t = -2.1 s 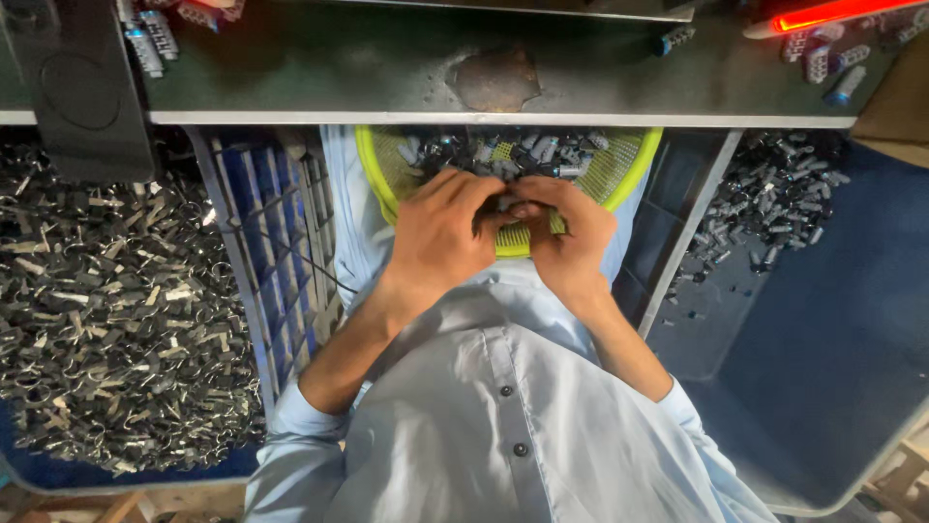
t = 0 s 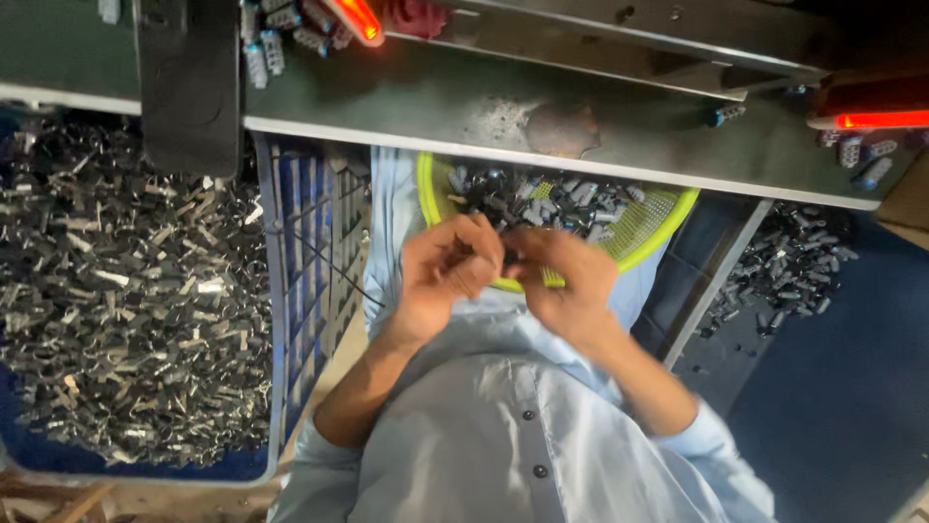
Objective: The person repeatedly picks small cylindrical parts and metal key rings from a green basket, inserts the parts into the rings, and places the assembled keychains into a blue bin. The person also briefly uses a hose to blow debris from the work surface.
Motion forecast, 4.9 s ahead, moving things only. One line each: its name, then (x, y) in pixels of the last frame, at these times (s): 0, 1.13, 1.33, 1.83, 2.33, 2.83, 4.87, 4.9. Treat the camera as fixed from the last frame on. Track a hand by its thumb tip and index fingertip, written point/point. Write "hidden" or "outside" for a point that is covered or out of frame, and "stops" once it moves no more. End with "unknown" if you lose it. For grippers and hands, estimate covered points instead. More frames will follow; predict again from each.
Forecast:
grey cylindrical part with bright blue cap: hidden hidden hidden hidden hidden (396, 184) (543, 287) (542, 290)
left hand: (482, 265)/(483, 265) outside outside outside outside (378, 182)/(396, 168) (29, 6)/outside (29, 6)/outside
right hand: (509, 258)/(512, 236) outside outside (627, 4)/outside unknown

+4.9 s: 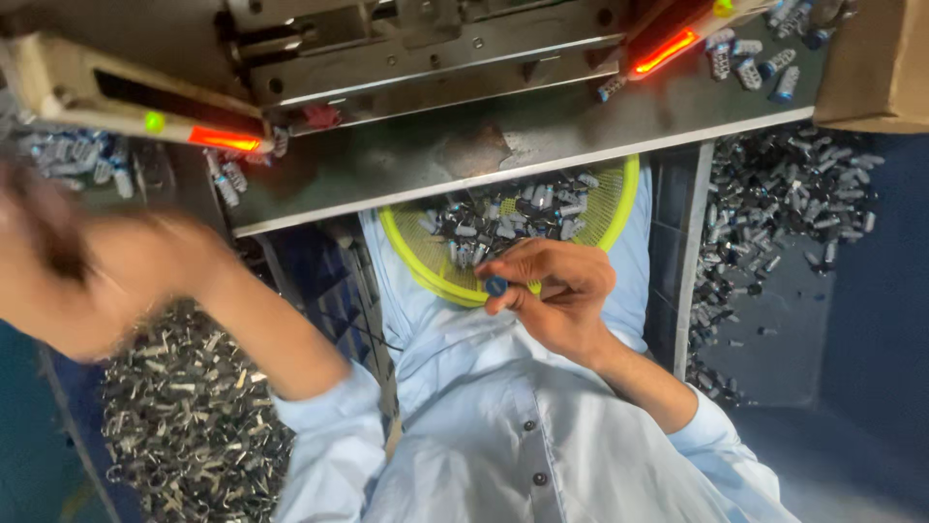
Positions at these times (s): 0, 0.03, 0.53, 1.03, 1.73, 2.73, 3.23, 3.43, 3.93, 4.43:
grey cylindrical part with bright blue cap: (496, 286) (496, 289) (508, 305) (501, 311) (501, 313) (750, 226) hidden hidden hidden hidden
left hand: (52, 205)/(1, 195) (52, 205)/(1, 195) (501, 338)/(484, 319) (497, 326)/(476, 326) (490, 330)/(479, 332) unknown
right hand: (485, 288)/(495, 267) (485, 291)/(495, 270) (496, 315)/(508, 288) (492, 317)/(503, 297) (494, 316)/(505, 303) (763, 213)/(780, 209) (724, 180)/(716, 182) (521, 265)/(512, 227) (541, 260)/(536, 254) (558, 253)/(566, 228)

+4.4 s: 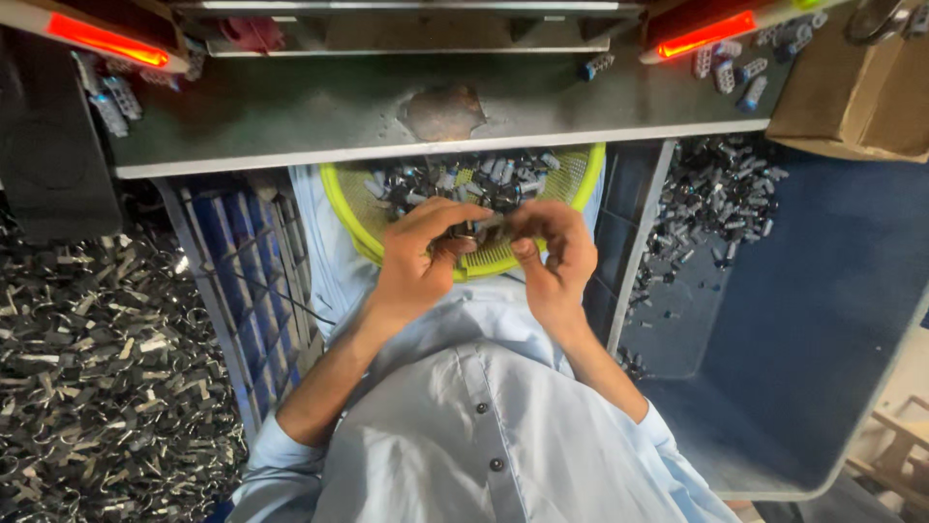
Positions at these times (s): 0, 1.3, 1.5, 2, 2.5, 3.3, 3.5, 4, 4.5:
grey cylindrical part with blue tip: (492, 225) (532, 108) outside outside hidden hidden hidden hidden hidden
grey cylindrical part with blue tip: hidden hidden hidden hidden (494, 231) outside hidden hidden hidden
black metal ring clip: (459, 232) (399, 250) (400, 251) (420, 245) (441, 239) hidden hidden hidden hidden
left hand: (462, 244)/(488, 211) (421, 235)/(445, 249) (427, 234)/(442, 253) (403, 230)/(414, 247) (463, 249)/(457, 234) (437, 234)/(424, 231) (418, 223)/(415, 215) (411, 211)/(421, 186) (417, 243)/(420, 217)
right hand: (513, 235)/(525, 210) (538, 105)/(573, 94) outside (465, 195)/(437, 173) (498, 232)/(492, 217) outside/(577, 1) outside outside (435, 237)/(430, 195)

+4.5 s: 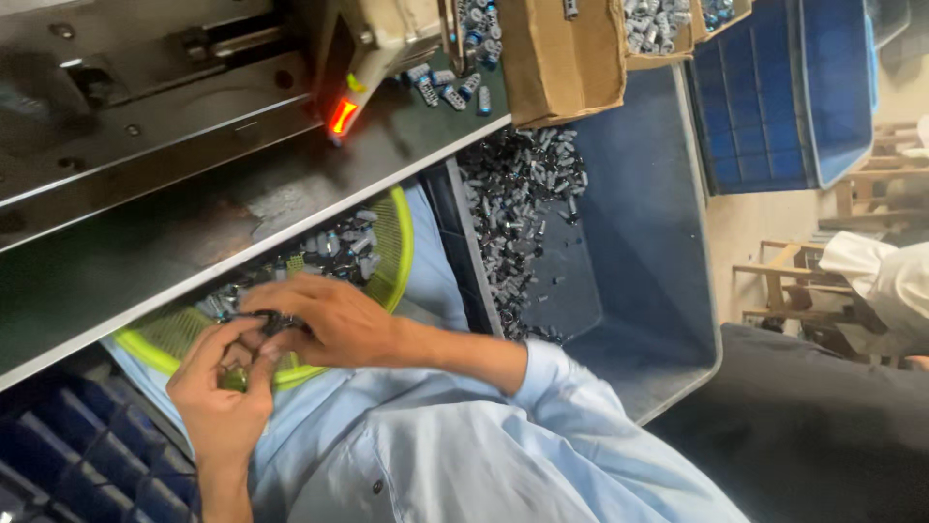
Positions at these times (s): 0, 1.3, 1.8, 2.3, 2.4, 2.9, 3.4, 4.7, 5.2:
black metal ring clip: (276, 324) (212, 458) hidden hidden hidden hidden hidden hidden hidden
left hand: (267, 351)/(256, 326) (270, 457)/(256, 451) unknown
right hand: (275, 340)/(244, 307) (318, 267)/(345, 240) (103, 107)/(46, 90) (85, 86)/(22, 70) (110, 94)/(51, 73) (254, 231)/(259, 222) (212, 399)/(171, 347) (209, 405)/(196, 370) (186, 357)/(212, 328)

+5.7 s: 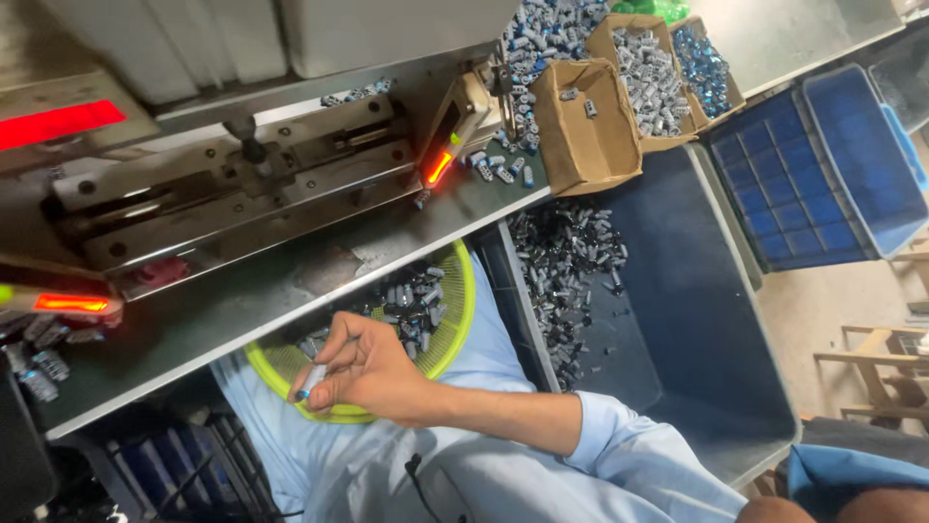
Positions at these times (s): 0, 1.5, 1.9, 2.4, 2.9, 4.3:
grey cylindrical part with blue tip: (311, 382) hidden hidden (260, 178) (260, 178) hidden
left hand: (260, 435)/(255, 420) (375, 375)/(366, 365) (312, 334)/(295, 337) (368, 351)/(358, 348) (330, 376)/(325, 361) (318, 437)/(319, 416)
right hand: (315, 394)/(330, 354) (306, 175)/(284, 171) (313, 352)/(293, 338) (330, 438)/(334, 413) (348, 438)/(347, 419) (350, 389)/(359, 366)

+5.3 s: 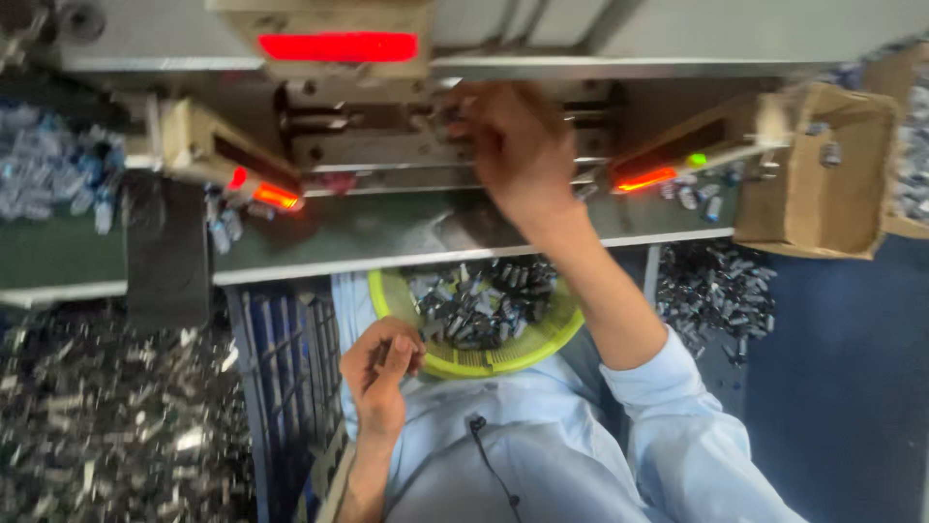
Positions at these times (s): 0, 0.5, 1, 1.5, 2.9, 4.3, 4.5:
grey cylindrical part with blue tip: hidden (453, 319) (477, 296) (505, 266) hidden hidden hidden
black metal ring clip: hidden hidden hidden hidden hidden (447, 334) (455, 355)
left hand: (402, 340)/(412, 347) (436, 330)/(434, 338) (454, 320)/(443, 312) (297, 367)/(297, 353) (454, 330)/(455, 318) (449, 333)/(455, 320) (445, 341)/(452, 333)
right hand: (479, 111)/(469, 109) (456, 329)/(447, 298) (480, 304)/(489, 282) (504, 270)/(522, 255) (492, 277)/(468, 271) (473, 327)/(489, 314) (484, 323)/(492, 312)

